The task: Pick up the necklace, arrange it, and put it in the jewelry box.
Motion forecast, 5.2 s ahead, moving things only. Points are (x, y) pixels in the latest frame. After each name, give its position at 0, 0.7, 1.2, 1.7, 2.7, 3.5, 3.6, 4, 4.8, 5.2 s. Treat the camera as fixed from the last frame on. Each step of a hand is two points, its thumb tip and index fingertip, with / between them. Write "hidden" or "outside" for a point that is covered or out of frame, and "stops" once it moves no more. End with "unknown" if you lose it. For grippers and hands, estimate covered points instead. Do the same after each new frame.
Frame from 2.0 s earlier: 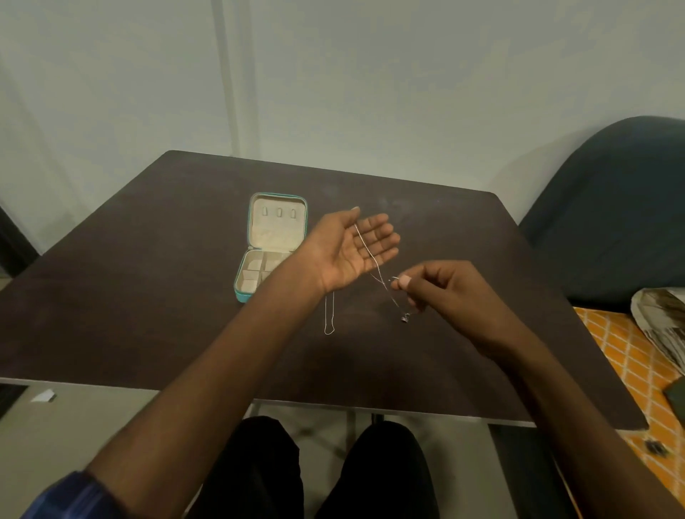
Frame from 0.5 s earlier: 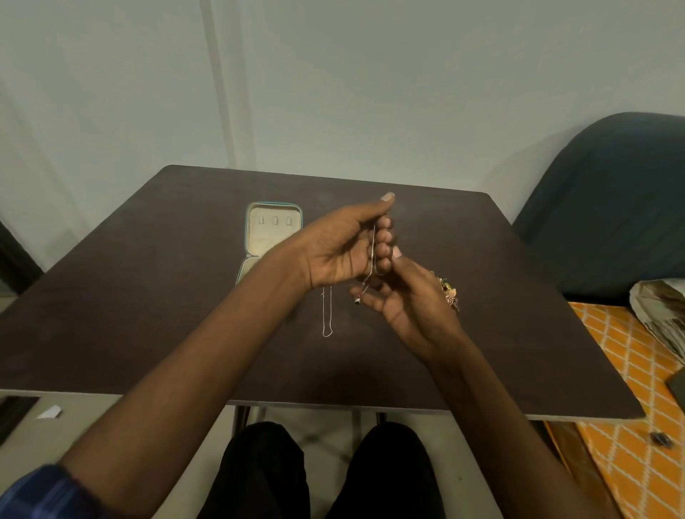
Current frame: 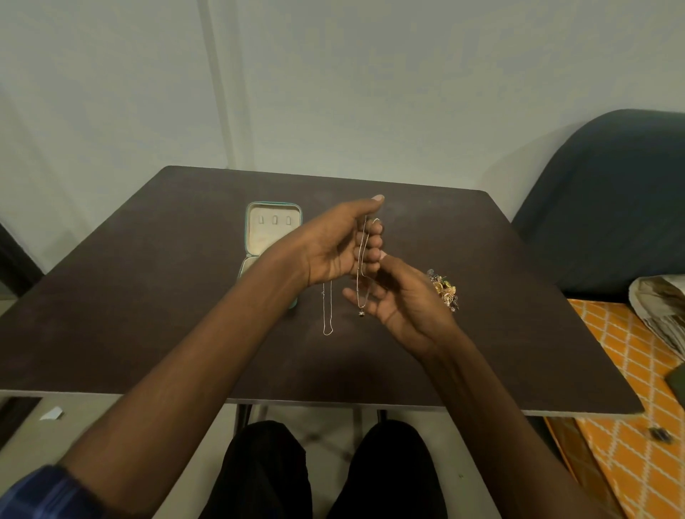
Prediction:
silver necklace with pendant: (362, 273) (362, 263) (368, 265) (375, 275) (381, 263) (373, 270) (381, 276) (378, 292) (378, 266) (374, 268)
left hand: (385, 198)/(378, 230) (375, 184)/(360, 222) (379, 207)/(366, 231) (372, 239)/(377, 241) (382, 206)/(367, 228) (381, 217)/(353, 242) (384, 232)/(368, 254) (386, 253)/(385, 268) (381, 219)/(389, 229) (384, 229)/(394, 238)
right hand: (369, 253)/(364, 254) (368, 271)/(367, 275) (375, 265)/(377, 265) (381, 254)/(377, 253) (383, 261)/(377, 260) (393, 271)/(387, 272) (399, 264)/(392, 264) (395, 269)/(385, 269) (386, 285)/(379, 275) (381, 282)/(370, 272)

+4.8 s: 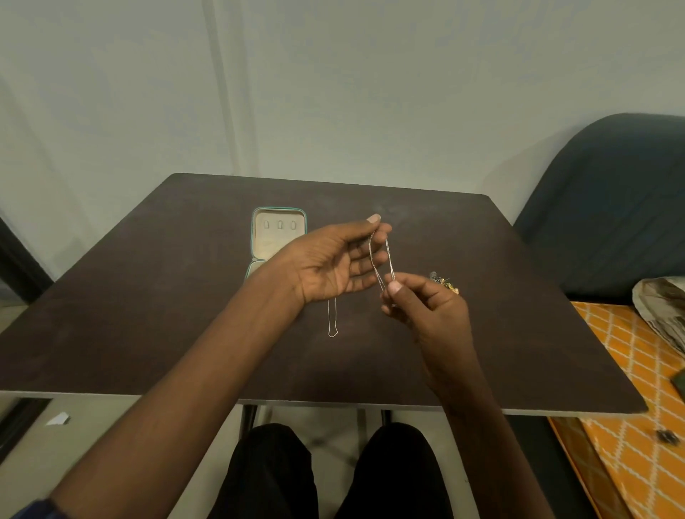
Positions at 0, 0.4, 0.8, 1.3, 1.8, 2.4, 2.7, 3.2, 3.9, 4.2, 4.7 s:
silver necklace with pendant: (382, 268) (378, 270) (383, 267) (393, 269) (388, 277) (376, 277) (372, 283) (381, 284) (365, 279) (360, 282) (348, 281)
left hand: (385, 222)/(393, 232) (388, 231)/(398, 241) (392, 236)/(399, 240) (397, 261)/(402, 268) (396, 254)/(403, 259) (394, 253)/(387, 252) (395, 246)/(389, 246) (395, 257)/(393, 248) (374, 256)/(378, 245) (374, 259)/(374, 233) (352, 262)/(357, 238)
right hand: (391, 286)/(384, 277) (386, 284)/(374, 274) (388, 260)/(380, 253) (400, 253)/(396, 246) (391, 267)/(385, 269) (381, 277)/(369, 278) (376, 277)/(368, 281) (386, 279)/(375, 282) (375, 277)/(361, 272) (378, 263)/(362, 244) (351, 267)/(349, 262)

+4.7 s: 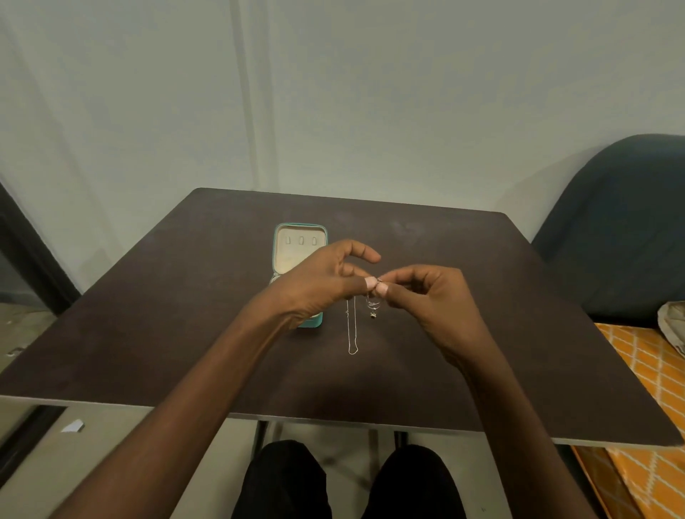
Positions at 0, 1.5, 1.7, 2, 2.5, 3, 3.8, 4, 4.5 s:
silver necklace with pendant: (374, 301) (289, 261) (290, 260) (293, 261) (292, 253) (297, 256) (293, 259) (289, 253) (283, 247)
left hand: (378, 282)/(382, 257) (299, 255)/(292, 235) (300, 251)/(291, 232) (304, 250)/(291, 228) (302, 251)/(297, 233) (305, 249)/(307, 252) (295, 244)/(295, 261) (290, 245)/(299, 254) (264, 245)/(260, 237)
right hand: (377, 287)/(375, 282) (292, 240)/(292, 248) (297, 243)/(292, 248) (299, 250)/(296, 250) (305, 238)/(308, 246) (303, 237)/(305, 247) (302, 246)/(295, 240) (300, 242)/(289, 238) (291, 236)/(283, 236)

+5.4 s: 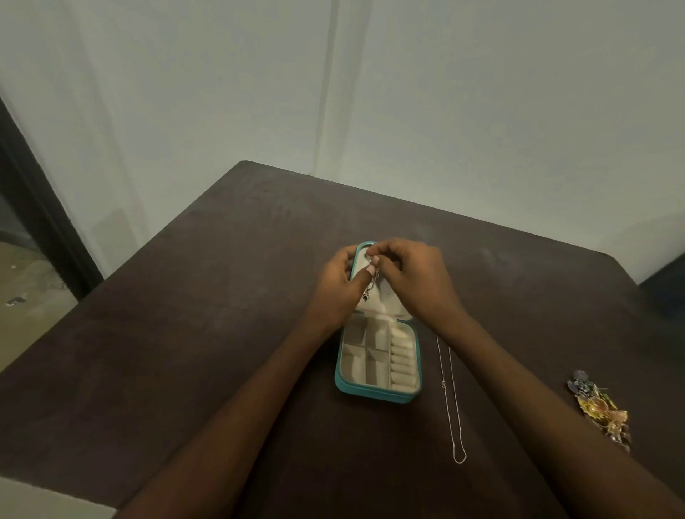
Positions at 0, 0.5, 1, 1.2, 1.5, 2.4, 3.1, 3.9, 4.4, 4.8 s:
plain thin silver chain: (451, 396) (451, 396) (451, 396) (451, 396) (451, 396) (466, 395) (476, 400) hidden hidden hidden
teal jewelry box: (379, 324) (375, 324) (375, 324) (375, 324) (374, 324) (436, 354) stops
left hand: (373, 262)/(368, 248) (367, 257)/(373, 249) (367, 267)/(370, 248) (369, 271)/(370, 249) (370, 277)/(368, 249) (326, 254)/(320, 237) (317, 259)/(312, 235) outside outside outside
right hand: (377, 255)/(368, 251) (377, 255)/(374, 250) (381, 256)/(385, 252) (380, 255)/(385, 253) (379, 255)/(382, 253) (454, 334)/(454, 337) (452, 325)/(460, 337) outside outside outside

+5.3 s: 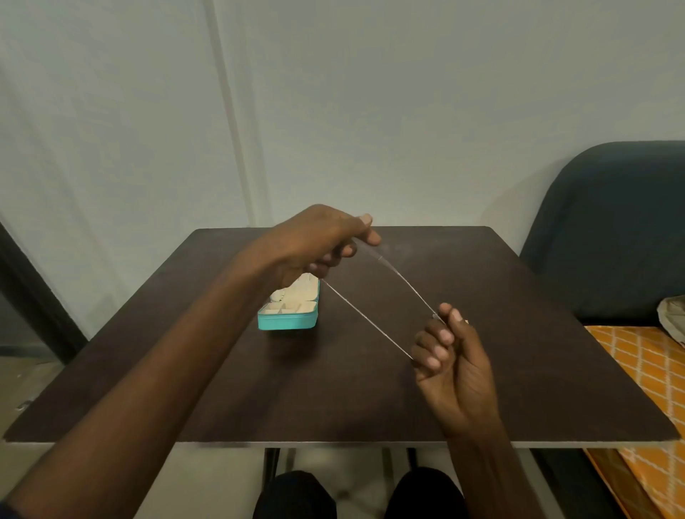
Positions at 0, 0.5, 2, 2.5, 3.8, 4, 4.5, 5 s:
plain thin silver chain: (382, 296) (381, 302) (385, 301) (389, 299) (343, 326) (325, 297) (301, 258) (292, 268)
left hand: (373, 215)/(380, 242) (376, 225)/(383, 240) (404, 250)/(412, 270) (399, 262)/(406, 268) (366, 262)/(370, 280) (335, 257)/(344, 278) (287, 262)/(295, 264) (300, 296)/(297, 284)
right hand: (458, 319)/(439, 308) (436, 334)/(424, 338) (408, 257)/(402, 249) (402, 268)/(397, 248) (355, 307)/(344, 312) (336, 278)/(331, 290) (303, 243)/(302, 253) (300, 255)/(304, 266)

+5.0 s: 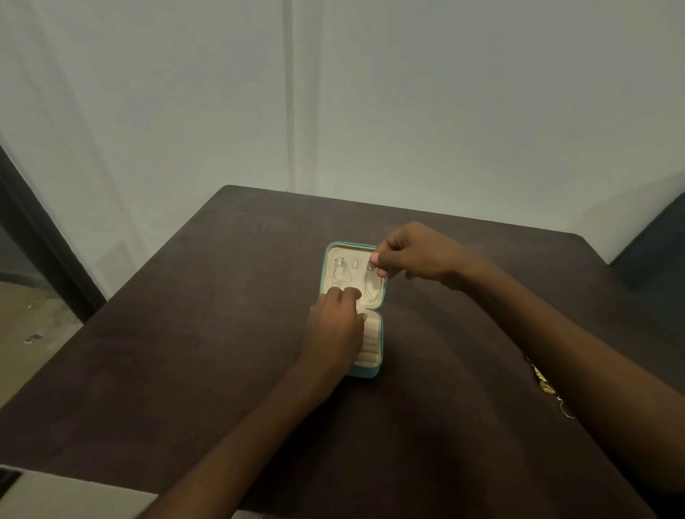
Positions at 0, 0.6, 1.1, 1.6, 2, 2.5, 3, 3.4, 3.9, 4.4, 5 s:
left hand: (360, 306)/(356, 287) (374, 314)/(358, 297) (379, 314)/(362, 304) (380, 313)/(364, 300) (372, 311)/(363, 314) (364, 319)/(357, 319) (378, 331)/(368, 304) (378, 296)/(363, 274) (385, 299)/(362, 289) (381, 294)/(360, 291) (379, 293)/(360, 278)
right hand: (372, 254)/(377, 270) (371, 255)/(373, 259) (369, 249)/(373, 245) (379, 238)/(382, 234) (391, 246)/(390, 239) (405, 258)/(402, 257) (405, 312)/(403, 303) (379, 345)/(374, 345) stops

